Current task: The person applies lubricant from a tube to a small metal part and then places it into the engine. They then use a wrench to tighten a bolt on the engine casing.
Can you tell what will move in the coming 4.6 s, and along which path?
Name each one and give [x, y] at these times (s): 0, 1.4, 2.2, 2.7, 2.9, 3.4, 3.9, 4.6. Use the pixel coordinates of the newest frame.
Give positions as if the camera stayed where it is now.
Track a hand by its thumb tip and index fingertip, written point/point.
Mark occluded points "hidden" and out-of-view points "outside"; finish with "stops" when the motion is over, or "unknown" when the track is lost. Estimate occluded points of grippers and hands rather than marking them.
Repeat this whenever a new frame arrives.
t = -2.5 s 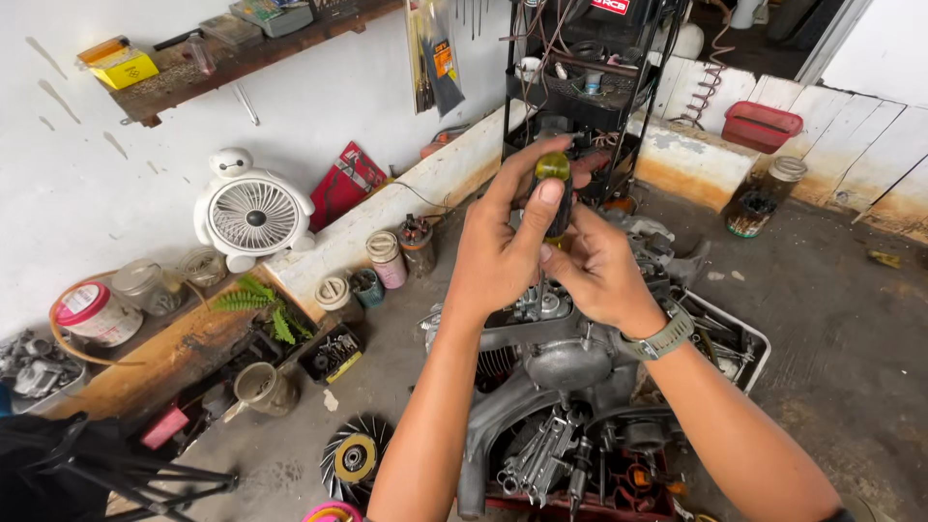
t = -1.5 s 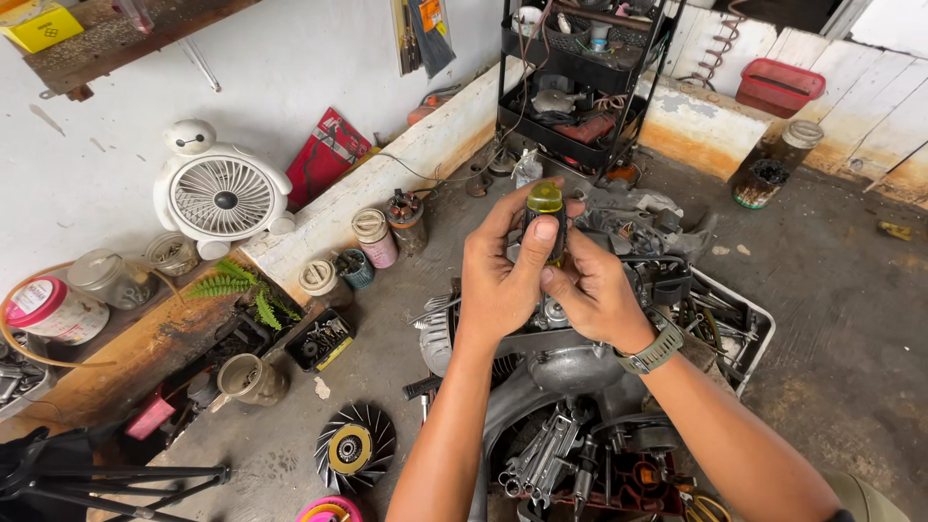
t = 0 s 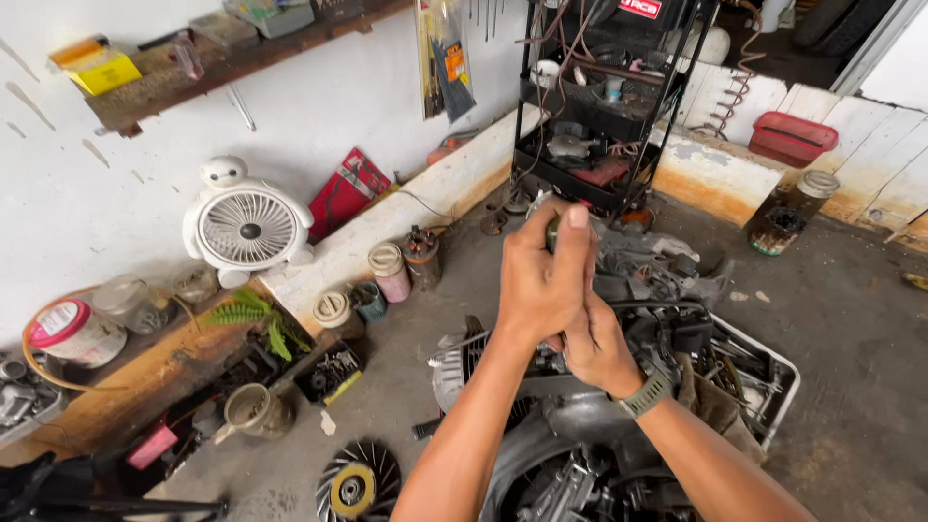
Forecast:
yellow and black screwdriver: [558, 236] [550, 270] [569, 273] [563, 271] [559, 271] [560, 259] [558, 264] [572, 265]
left hand: [574, 214]/[596, 252] [579, 312]/[557, 280] [598, 325]/[589, 303] [575, 320]/[568, 303] [584, 320]/[580, 301] [581, 305]/[559, 290] [562, 304]/[576, 293] [578, 298]/[600, 289]
right hand: [577, 298]/[546, 331] [551, 332]/[557, 342] [561, 329]/[563, 349] [559, 333]/[562, 351] [560, 332]/[556, 353] [570, 331]/[561, 352] [560, 338]/[553, 354] [563, 334]/[548, 345]

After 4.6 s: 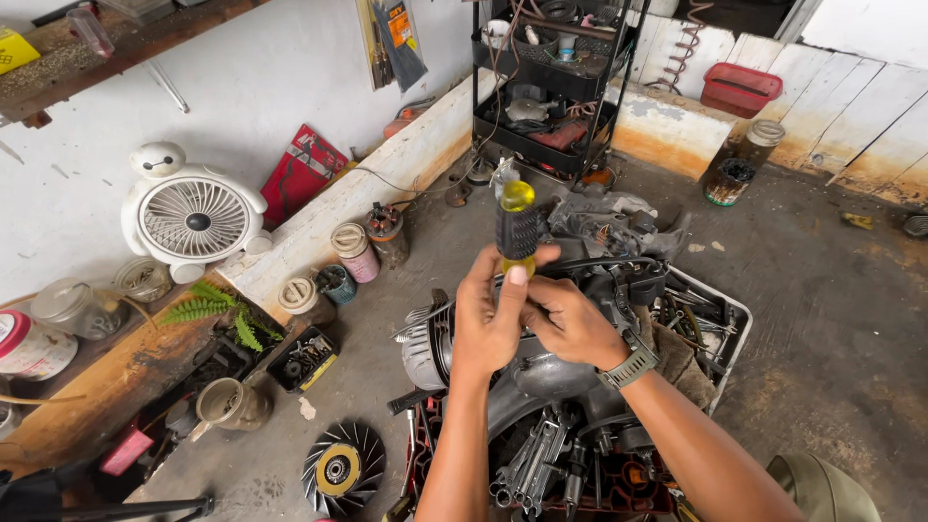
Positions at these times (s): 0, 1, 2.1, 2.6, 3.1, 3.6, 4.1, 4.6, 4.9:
yellow and black screwdriver: [518, 229] [504, 233] [504, 233] [508, 228] [507, 224] [487, 229] [494, 235] [518, 227] [522, 216]
left hand: [523, 262]/[544, 250] [537, 277]/[507, 265] [539, 284]/[505, 252] [519, 273]/[524, 253] [523, 272]/[507, 236] [508, 271]/[525, 255] [520, 276]/[498, 261] [534, 276]/[514, 245] [533, 268]/[518, 224]

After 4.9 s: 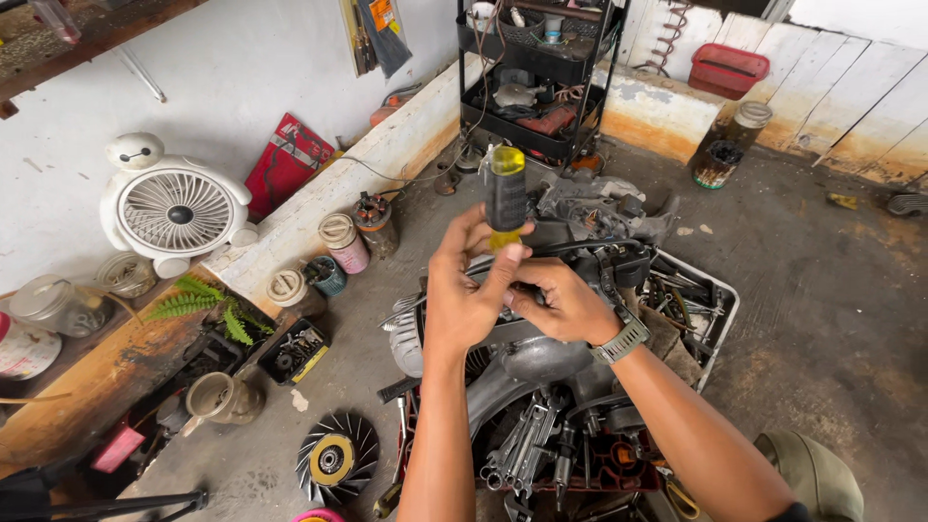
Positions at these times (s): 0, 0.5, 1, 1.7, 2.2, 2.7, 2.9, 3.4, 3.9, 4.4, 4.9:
yellow and black screwdriver: [506, 196] [455, 198] [515, 184] [526, 192] [533, 195] [536, 192] [540, 186] [531, 173] [531, 174] [544, 179] [540, 184]
left hand: [518, 248]/[502, 204] [501, 239]/[444, 191] [548, 229]/[520, 176] [482, 195]/[519, 181] [511, 150]/[568, 145] [524, 149]/[571, 134] [526, 142]/[568, 157] [534, 140]/[567, 159] [515, 146]/[551, 151] [531, 167]/[562, 138] [541, 188]/[545, 138]
right hand: [505, 287]/[492, 297] [550, 261]/[524, 256] [541, 263]/[530, 258] [535, 263]/[532, 265] [544, 249]/[529, 232] [554, 232]/[539, 222] [546, 225]/[554, 232] [555, 224]/[561, 236] [526, 268]/[535, 242] [540, 261]/[539, 257] [541, 262]/[540, 265]

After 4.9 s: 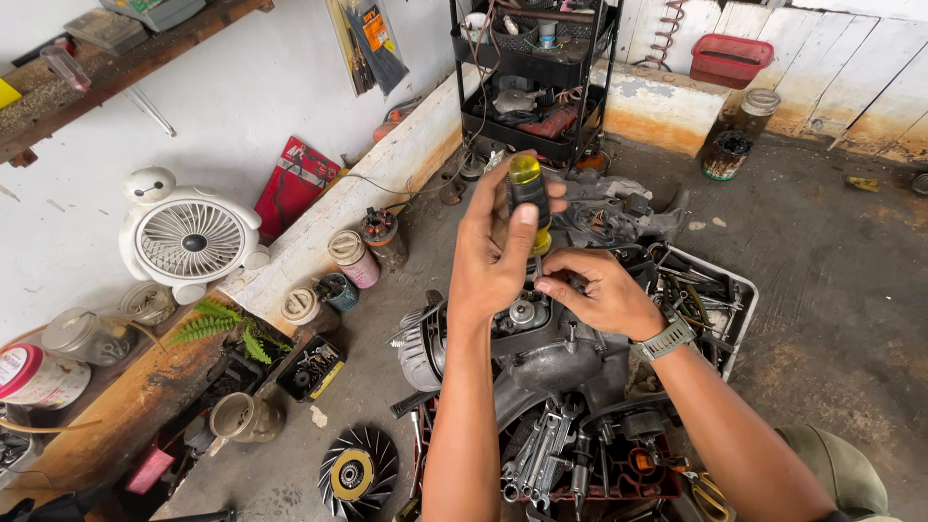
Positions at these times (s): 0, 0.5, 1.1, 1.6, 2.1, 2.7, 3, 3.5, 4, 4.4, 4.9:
yellow and black screwdriver: [531, 200] [508, 206] [513, 213] [514, 217] [515, 202] [484, 200] [484, 206] [500, 206] [492, 210] [493, 217] [486, 187]
left hand: [529, 206]/[530, 155] [545, 227]/[503, 184] [542, 251]/[544, 227] [535, 250]/[551, 221] [544, 250]/[529, 237] [505, 247]/[506, 218] [491, 242]/[503, 208] [493, 187]/[530, 178] [485, 193]/[521, 184] [498, 195]/[528, 192] [489, 169]/[522, 185]
right hand: [539, 275]/[539, 279] [537, 278]/[529, 285] [523, 286]/[534, 286] [536, 277]/[531, 289] [539, 280]/[527, 281] [509, 285]/[499, 289] [507, 285]/[501, 295] [516, 287]/[505, 290] [515, 290]/[505, 287] [518, 286]/[501, 295] [513, 285]/[503, 296]

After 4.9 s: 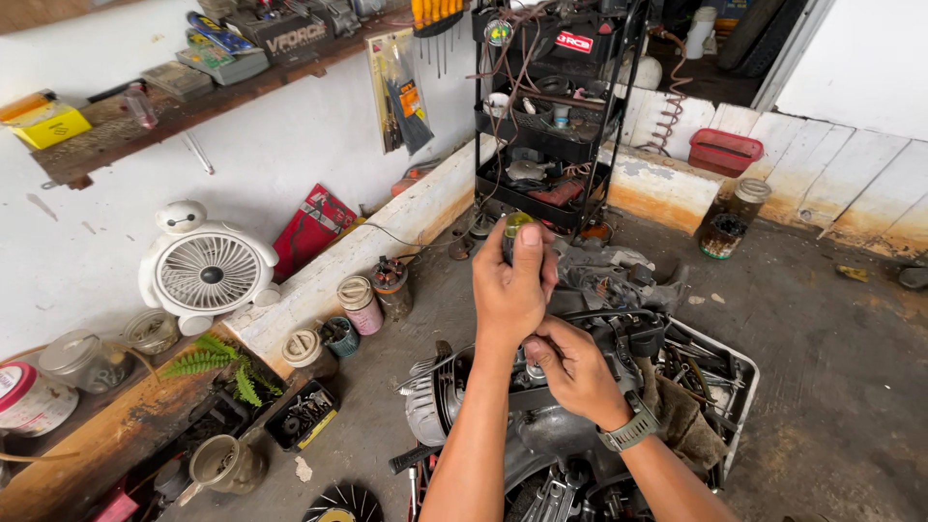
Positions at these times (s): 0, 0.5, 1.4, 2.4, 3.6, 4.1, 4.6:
yellow and black screwdriver: [519, 244] [526, 249] [528, 262] [520, 259] [519, 259] [536, 260] [525, 261]
left hand: [528, 227]/[555, 244] [549, 234]/[556, 240] [519, 229]/[551, 238] [542, 284]/[512, 231] [546, 303]/[526, 263] [547, 302]/[561, 273] [550, 306]/[514, 275]
right hand: [534, 337]/[525, 347] [539, 338]/[522, 342] [531, 338]/[530, 364] [535, 336]/[530, 369] [525, 349]/[530, 364] [533, 347]/[528, 357] [542, 355]/[539, 339]

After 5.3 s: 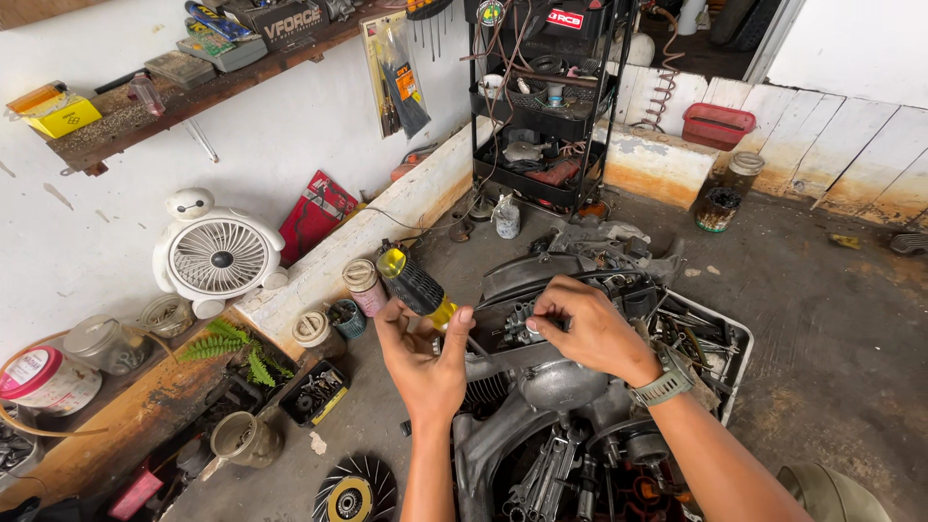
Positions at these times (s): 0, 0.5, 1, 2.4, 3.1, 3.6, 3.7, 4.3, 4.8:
yellow and black screwdriver: [416, 287] [432, 316] [454, 318] [506, 312] [503, 318] stops
left hand: [463, 313]/[419, 300] [465, 347]/[442, 330] [477, 346]/[466, 328] [543, 337]/[502, 329] [542, 336]/[501, 328] [535, 337]/[503, 327] [532, 335]/[501, 324] stops

